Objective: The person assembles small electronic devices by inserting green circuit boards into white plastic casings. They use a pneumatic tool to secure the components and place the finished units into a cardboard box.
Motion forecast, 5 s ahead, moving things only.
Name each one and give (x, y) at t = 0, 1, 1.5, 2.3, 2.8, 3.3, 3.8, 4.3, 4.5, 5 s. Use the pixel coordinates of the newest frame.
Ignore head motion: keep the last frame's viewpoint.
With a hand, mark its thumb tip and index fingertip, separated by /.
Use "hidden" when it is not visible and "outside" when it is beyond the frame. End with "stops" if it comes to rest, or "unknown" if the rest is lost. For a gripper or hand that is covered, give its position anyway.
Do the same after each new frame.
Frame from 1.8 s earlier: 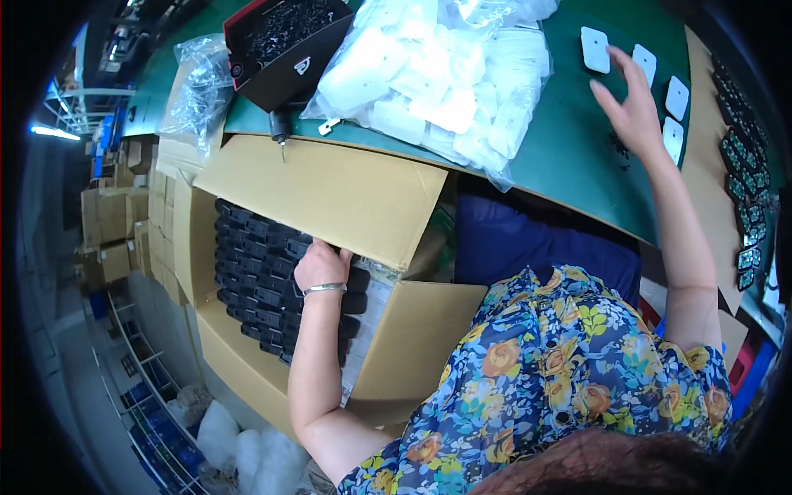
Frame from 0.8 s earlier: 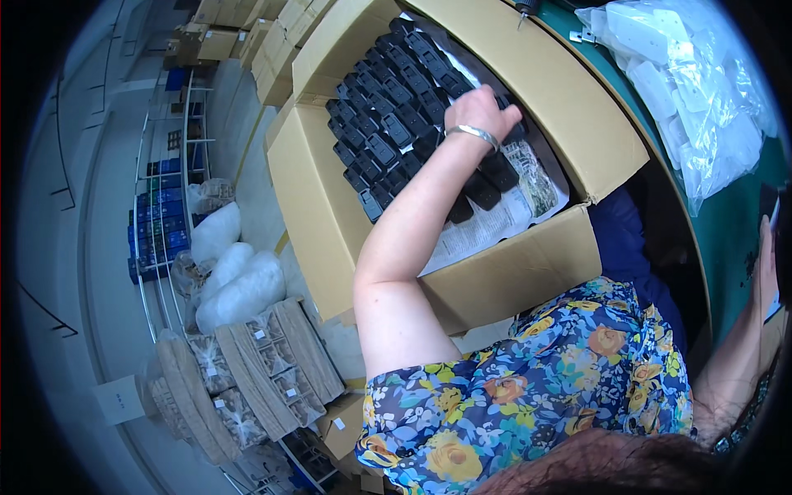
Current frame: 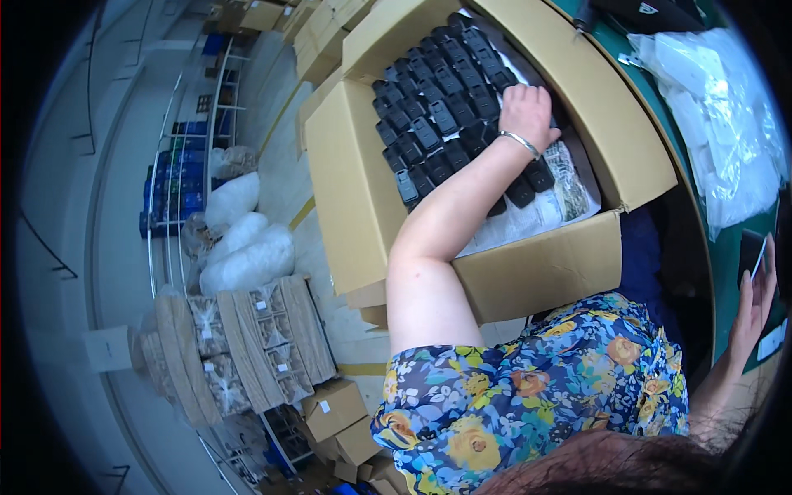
black device with white base: (507, 87) (523, 96) (532, 102) stops
black device with white base: (752, 257) (556, 109) (563, 166) (567, 155) (572, 144) stops
black device with white base: hidden hidden (756, 218) (629, 177) (572, 196) (589, 207) hidden hidden hidden (535, 184)
black device with white base: hidden hidden hidden hidden hidden hidden hidden (775, 282) hidden (760, 361)
left hand: (556, 132)/(543, 98) (575, 121)/(562, 96) (573, 154)/(551, 149) (632, 206)/(613, 113) (582, 211)/(580, 179) (590, 207)/(584, 188) (571, 185)/(563, 165) (747, 236)/(763, 220) unknown

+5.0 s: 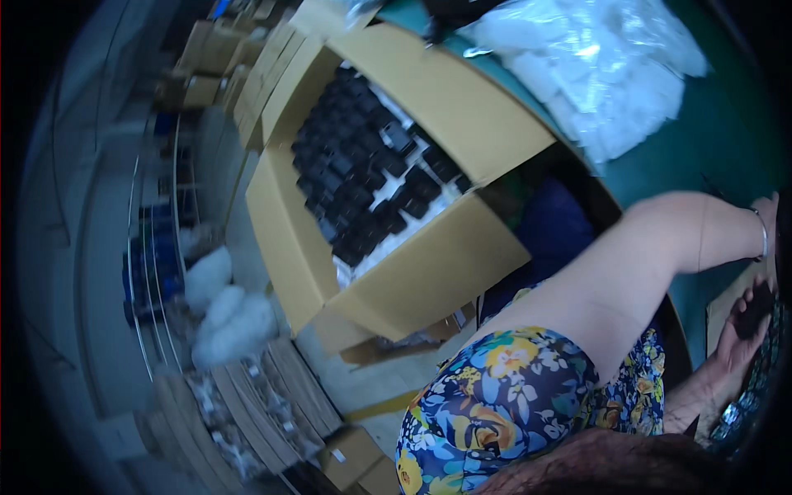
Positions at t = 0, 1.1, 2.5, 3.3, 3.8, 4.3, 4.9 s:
black device with white base: (751, 312) (350, 161) (353, 187) (326, 196) (283, 174) hidden hidden
right hand: (766, 314)/(767, 280) (433, 138)/(430, 126) (408, 193)/(404, 186) (403, 191)/(399, 184) (448, 213)/(446, 202) (657, 343)/(660, 334) (673, 367)/(675, 363)

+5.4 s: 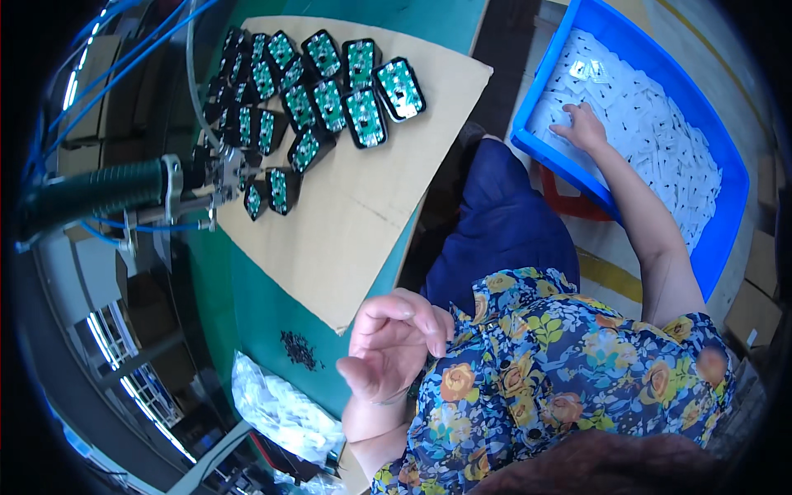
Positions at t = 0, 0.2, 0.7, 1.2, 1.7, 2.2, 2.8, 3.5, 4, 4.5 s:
white plastic cover plate: hidden hidden hidden (478, 226) (448, 273) (367, 270) (356, 297) (348, 329) (344, 336) (342, 343)
black casing with green circuit board: (282, 191) (282, 191) (282, 191) (282, 191) (282, 191) (282, 191) (277, 266) (302, 365) (340, 338) (329, 346)
left hand: (329, 371)/(407, 303) (395, 352)/(457, 294) (476, 335)/(490, 290) (448, 263)/(457, 235) (433, 286)/(455, 270) (370, 355)/(362, 329) (289, 275)/(252, 265) (309, 364)/(291, 337) (351, 340)/(320, 330) (348, 353)/(299, 333)
right hand: (557, 122)/(565, 108) (550, 122)/(556, 113) (534, 131)/(543, 132) (504, 197)/(506, 201) (446, 331)/(450, 235) (382, 228)/(339, 230) (351, 243)/(317, 273) (344, 279)/(315, 308) (345, 285)/(315, 306) (325, 310)/(316, 305)

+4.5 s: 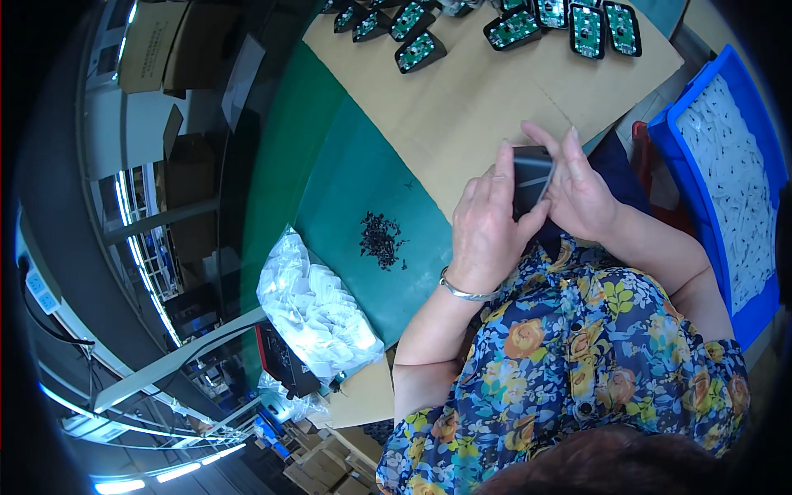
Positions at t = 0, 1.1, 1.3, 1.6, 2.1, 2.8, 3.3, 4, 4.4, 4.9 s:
white plastic cover plate: (548, 183) (483, 216) (457, 222) (470, 228) (492, 191) (498, 189) (495, 186) (470, 188) (488, 175) (493, 180)
black casing with green circuit board: (530, 179) (474, 219) (451, 226) (462, 230) (481, 196) (486, 193) (481, 191) (462, 194) (477, 180) (481, 183)
green pneumatic screwdriver: hidden hidden hidden (558, 53) (537, 32) (510, 10) (519, 13) (572, 10) (592, 41) (592, 77)
left hand: (535, 205)/(506, 141) (482, 223)/(470, 192) (461, 231)/(451, 198) (469, 231)/(458, 202) (489, 191)/(479, 164) (495, 191)/(485, 158) (491, 184)/(481, 154) (463, 191)/(453, 163) (477, 177)/(471, 150) (479, 182)/(474, 154)

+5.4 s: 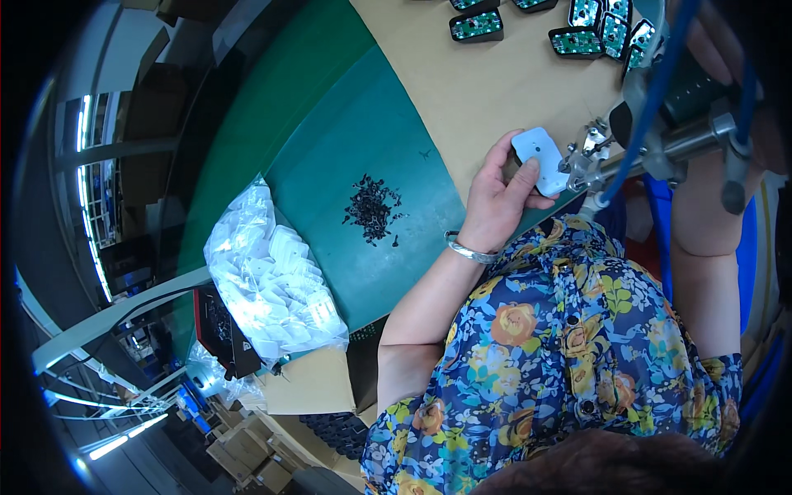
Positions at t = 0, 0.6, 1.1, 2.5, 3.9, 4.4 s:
white plastic cover plate: (541, 161) (545, 158) (473, 180) hidden (363, 226) (363, 226)
black casing with green circuit board: (520, 162) (524, 159) (452, 182) hidden (367, 224) (367, 224)
black casing with green circuit board: (476, 26) (476, 26) (476, 26) (410, 104) (615, 72) (583, 107)
white plastic cover plate: hidden hidden hidden hidden (636, 135) (588, 141)
green pneumatic screwdriver: (681, 99) (665, 104) (707, 118) (276, 31) stops
left hand: (534, 163)/(526, 134) (543, 162)/(534, 133) (463, 165)/(457, 148) (390, 145)/(366, 133) (590, 190)/(574, 139) (585, 187)/(573, 156)
right hand: (750, 144)/(686, 52) (741, 146)/(677, 52) (724, 145)/(659, 52) (676, 116)/(676, 115) (643, 126)/(632, 128) (612, 121)/(574, 118)

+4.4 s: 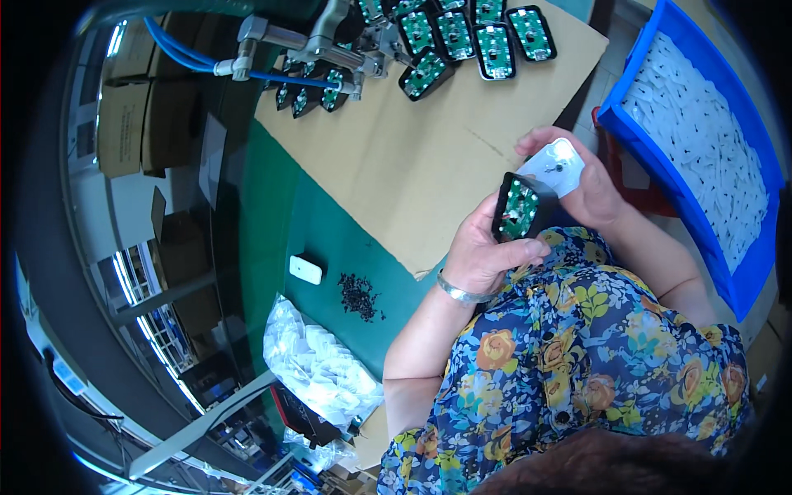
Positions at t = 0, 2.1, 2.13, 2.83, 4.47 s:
black casing with green circuit board: (522, 209) (500, 201) (500, 201) (469, 228) (457, 246)
white plastic cover plate: (552, 170) hidden hidden (481, 229) (473, 234)
green pneumatic screwdriver: (275, 12) hidden hidden hidden (440, 61)
left hand: (539, 246)/(531, 187) (515, 222)/(471, 182) (512, 224)/(469, 182) (484, 244)/(450, 195) (471, 238)/(456, 209)
right hand: (586, 145)/(535, 135) (526, 148)/(468, 159) (525, 149)/(470, 160) (493, 231)/(469, 182) (248, 40)/(244, 16)

